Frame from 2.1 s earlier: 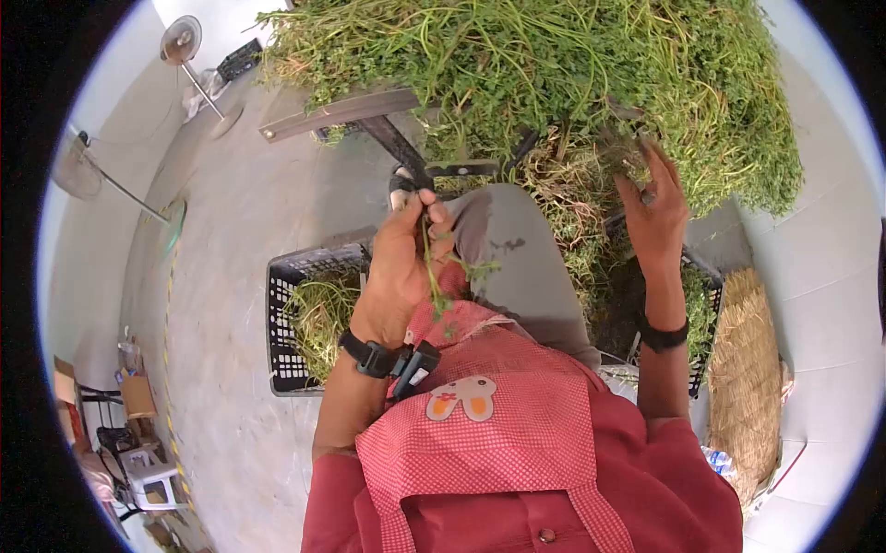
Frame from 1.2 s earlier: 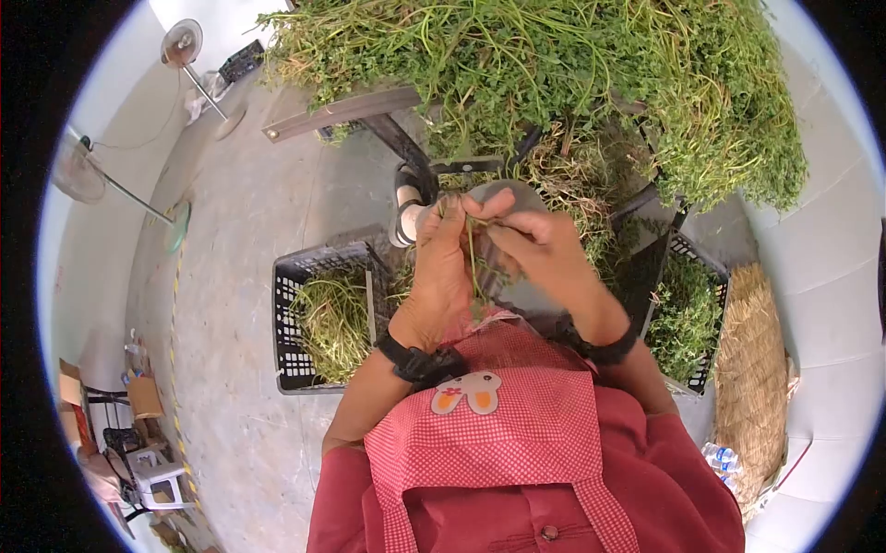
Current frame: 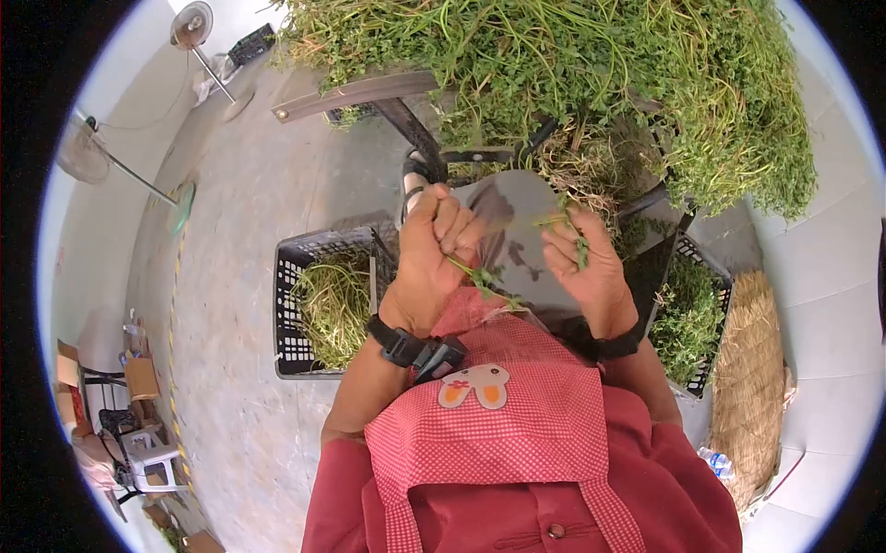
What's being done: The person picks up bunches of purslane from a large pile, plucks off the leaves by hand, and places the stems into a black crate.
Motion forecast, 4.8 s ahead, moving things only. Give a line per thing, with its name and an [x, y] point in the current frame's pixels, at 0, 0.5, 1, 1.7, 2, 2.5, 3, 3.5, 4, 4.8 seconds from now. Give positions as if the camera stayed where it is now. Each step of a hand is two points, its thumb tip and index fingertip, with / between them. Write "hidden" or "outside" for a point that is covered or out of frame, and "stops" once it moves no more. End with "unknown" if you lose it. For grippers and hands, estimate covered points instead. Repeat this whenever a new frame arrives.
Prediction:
small purslane sprig: [460, 263] [482, 255] [488, 261] [474, 234] [473, 236] [461, 250] [456, 253] [458, 245] [466, 240] [311, 284]
left hand: [437, 185]/[446, 193] [495, 191]/[508, 195] [523, 233]/[523, 233] [464, 183]/[481, 194] [469, 188]/[486, 201] [451, 190]/[469, 213] [432, 181]/[451, 205] [417, 179]/[428, 204] [430, 187]/[441, 217] [327, 281]/[328, 278]
right hand: [569, 209]/[566, 214] [522, 229]/[517, 225] [509, 268]/[507, 252] [544, 209]/[524, 216] [519, 244]/[509, 259] [558, 193]/[548, 198] [482, 281]/[481, 265] [505, 259]/[498, 245] [489, 266]/[496, 268] [645, 82]/[652, 85]

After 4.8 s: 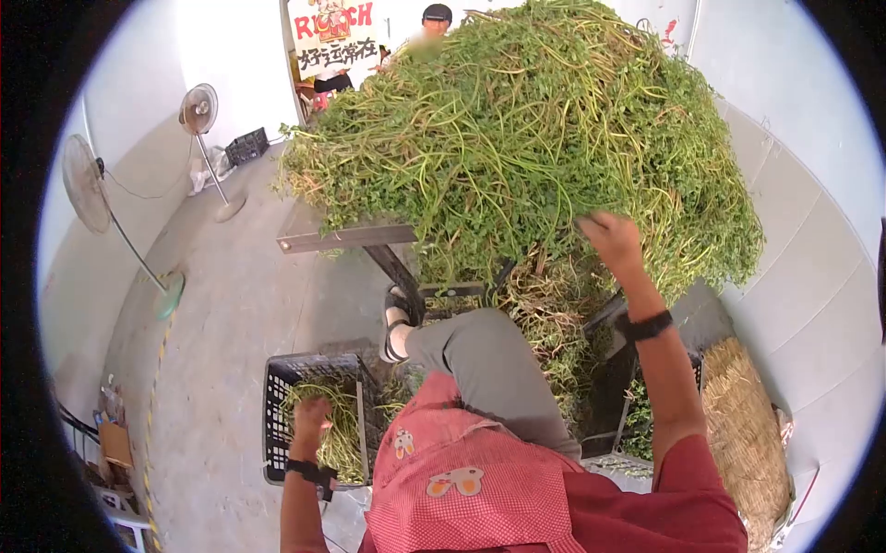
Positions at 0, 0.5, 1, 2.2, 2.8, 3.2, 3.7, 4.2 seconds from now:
long-stemmed purslane bunch: hidden [493, 113] [486, 104] [550, 197] [560, 199] [494, 304] [460, 350] [488, 361]
left hand: [322, 399]/[322, 397] [363, 415]/[368, 420] [375, 423]/[381, 426] [427, 375]/[433, 379] [411, 374]/[420, 374] [480, 345]/[486, 327] [452, 340]/[469, 334] [480, 357]/[493, 365]
right hand: [581, 221]/[588, 220] [490, 123]/[500, 121] [479, 106]/[491, 107] [551, 188]/[547, 190] [545, 207]/[534, 214] [485, 341]/[479, 337] [474, 410]/[468, 395] [482, 333]/[480, 328]

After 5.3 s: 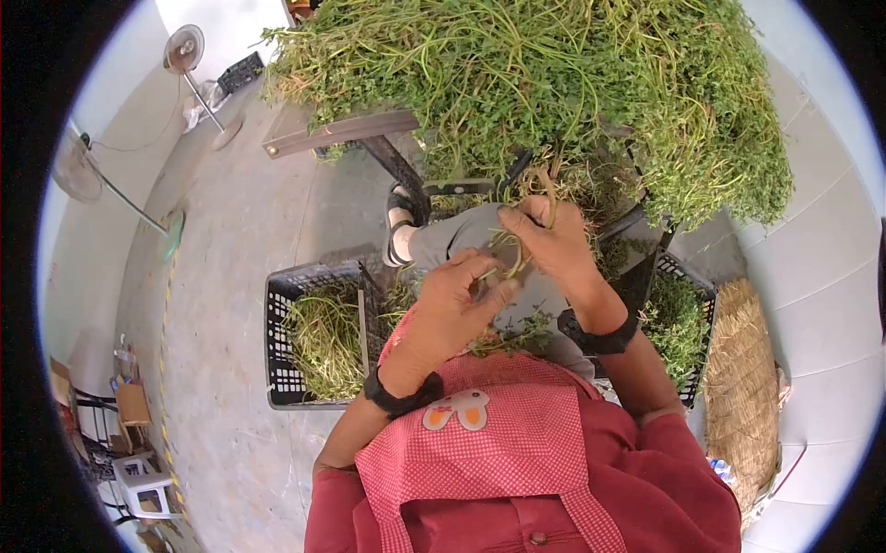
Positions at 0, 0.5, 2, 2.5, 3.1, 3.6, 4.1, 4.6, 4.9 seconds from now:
long-stemmed purslane bunch: [507, 276] [483, 303] [522, 313] [506, 319] [464, 306] [466, 289] [465, 298] [464, 301] [454, 289]
left hand: [509, 279]/[503, 271] [452, 245]/[453, 261] [523, 318]/[531, 324] [493, 288]/[498, 292] [405, 206]/[425, 204] [426, 214]/[448, 225] [413, 218]/[425, 237] [399, 220]/[408, 240] [385, 221]/[385, 236]
right hand: [504, 213]/[514, 231] [484, 265]/[493, 259] [525, 274]/[518, 287] [525, 257]/[526, 261] [590, 232]/[584, 209] [472, 283]/[476, 281] [486, 285]/[488, 307] [485, 307]/[487, 301] [552, 279]/[538, 279]

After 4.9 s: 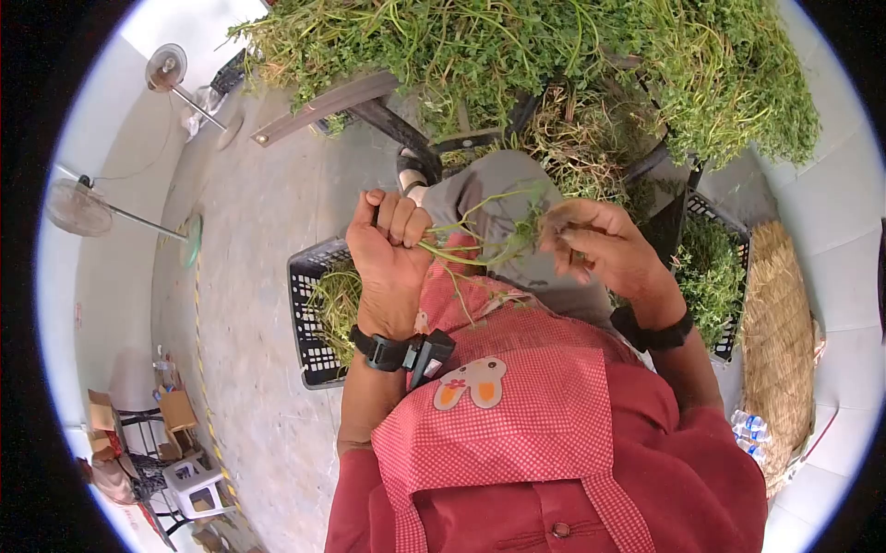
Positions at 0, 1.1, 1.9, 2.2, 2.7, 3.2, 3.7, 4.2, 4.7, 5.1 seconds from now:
long-stemmed purslane bunch: [457, 252] [459, 238] [452, 242] [457, 245] [460, 245] [464, 247] [458, 243] [445, 238] [464, 248] [456, 243]
left hand: [372, 189]/[373, 205] [404, 186]/[425, 192] [368, 196]/[384, 216] [380, 197]/[394, 224] [378, 197]/[391, 225] [380, 195]/[394, 229] [365, 197]/[379, 225] [351, 197]/[367, 226] [381, 196]/[393, 228] [362, 200]/[371, 226]
right hand: [564, 230]/[549, 231] [471, 261]/[499, 252] [482, 273]/[481, 248] [480, 263]/[472, 253] [477, 274]/[467, 281] [481, 271]/[470, 283] [496, 285]/[491, 290] [510, 298]/[504, 303] [501, 239]/[513, 222] [531, 252]/[516, 254]

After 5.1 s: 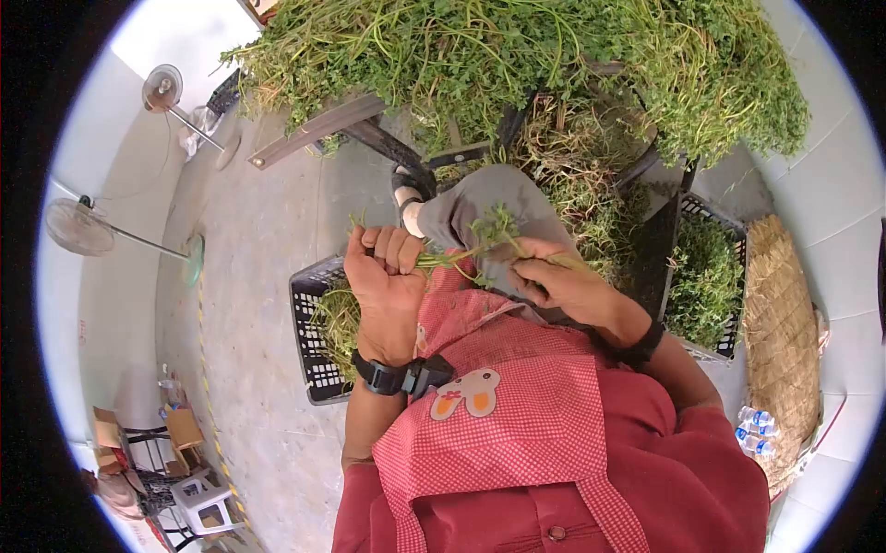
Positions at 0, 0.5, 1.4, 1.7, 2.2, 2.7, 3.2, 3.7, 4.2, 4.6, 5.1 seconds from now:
long-stemmed purslane bunch: [446, 259] [455, 269] [431, 263] [430, 269] [440, 274] [441, 270] [454, 275] [466, 277] [462, 282] [460, 276] [456, 276]
left hand: [355, 221]/[364, 246] [373, 220]/[384, 249] [371, 212]/[390, 240] [375, 210]/[398, 249] [391, 210]/[421, 252] [387, 212]/[398, 249] [390, 210]/[398, 247] [381, 216]/[393, 251] [384, 226]/[393, 258] [385, 228]/[397, 258] [379, 226]/[387, 259]
right hand: [518, 264]/[504, 266] [511, 256]/[502, 255] [504, 284]/[489, 262] [489, 263]/[482, 246] [471, 291]/[467, 276] [535, 229]/[526, 218] [527, 291]/[514, 278] [523, 260]/[513, 262] [514, 291]/[515, 302] [510, 293]/[513, 304] [513, 298]/[507, 301]

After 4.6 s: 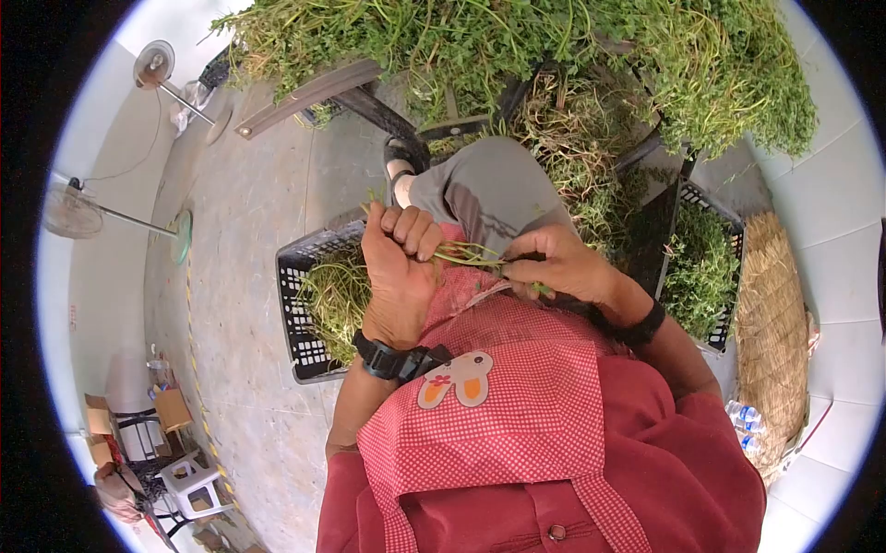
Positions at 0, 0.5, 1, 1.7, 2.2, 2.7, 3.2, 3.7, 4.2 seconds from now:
long-stemmed purslane bunch: [454, 253] [451, 252] [448, 252] [412, 231] [412, 225] [424, 214] [329, 246] hidden hidden
left hand: [375, 199]/[387, 231] [368, 197]/[377, 232] [371, 193]/[380, 235] [346, 198]/[353, 222] [362, 196]/[374, 198] [366, 187]/[381, 192] [315, 225]/[329, 241] [315, 296]/[314, 292] [352, 304]/[360, 305]
right hand: [508, 273]/[510, 284] [511, 278]/[505, 281] [513, 274]/[513, 270] [562, 200]/[564, 189] [723, 204]/[723, 201] [456, 247]/[449, 247] [665, 176]/[667, 164] [607, 29]/[605, 39] outside

